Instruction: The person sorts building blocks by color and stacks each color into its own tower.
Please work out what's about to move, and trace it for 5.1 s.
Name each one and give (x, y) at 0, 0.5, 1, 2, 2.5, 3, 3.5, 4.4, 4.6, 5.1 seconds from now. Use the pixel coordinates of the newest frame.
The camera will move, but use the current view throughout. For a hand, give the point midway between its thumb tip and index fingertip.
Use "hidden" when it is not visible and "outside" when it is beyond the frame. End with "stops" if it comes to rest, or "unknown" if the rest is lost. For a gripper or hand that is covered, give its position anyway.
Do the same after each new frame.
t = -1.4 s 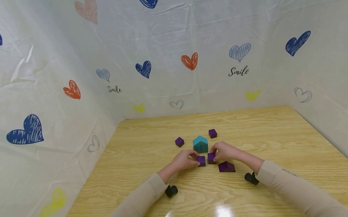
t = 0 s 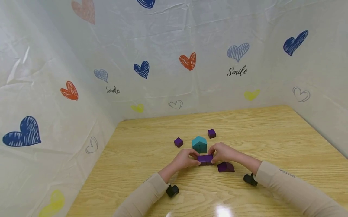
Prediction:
purple cube block: (212, 133) (212, 133) (212, 133) (212, 133) (211, 133) (212, 134) (213, 133) (213, 147) (212, 151) (210, 154)
right hand: (209, 161) (209, 161) (209, 161) (212, 136) (211, 132) (212, 133) (213, 134) (213, 148) (212, 152) (210, 156)

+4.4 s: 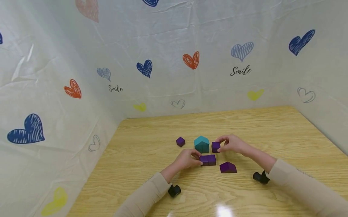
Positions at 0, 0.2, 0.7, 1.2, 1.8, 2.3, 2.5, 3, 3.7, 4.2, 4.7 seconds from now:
purple cube block: (216, 147) (215, 151) (212, 154) stops
left hand: (201, 162) (201, 162) (201, 162) (201, 161) (201, 161) (202, 161) (202, 161) (202, 161) (184, 146) (178, 139) (179, 142)
right hand: (216, 148) (215, 152) (212, 156) (211, 157) (212, 155) stops

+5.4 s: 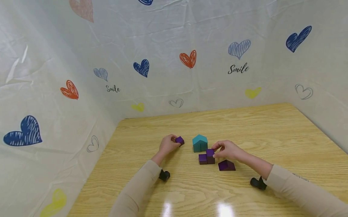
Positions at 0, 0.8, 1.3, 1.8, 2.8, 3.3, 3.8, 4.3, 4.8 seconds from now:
purple cube block: (180, 141) (186, 149) (195, 151) (201, 154) stops
left hand: (177, 143) (183, 150) (192, 153) (198, 154) stops
right hand: (212, 155) (212, 155) (212, 155) (212, 155) (211, 155) (212, 153) (225, 164) (227, 167) (228, 168)

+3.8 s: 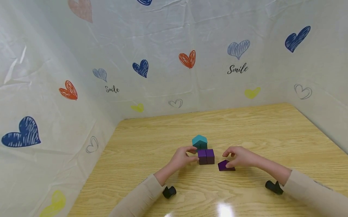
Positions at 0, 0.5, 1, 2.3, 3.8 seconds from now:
purple triangular block: (225, 166) (225, 166) (225, 165) (213, 150) (205, 152)
right hand: (224, 164) (227, 167) (228, 168) (215, 151) (209, 153)

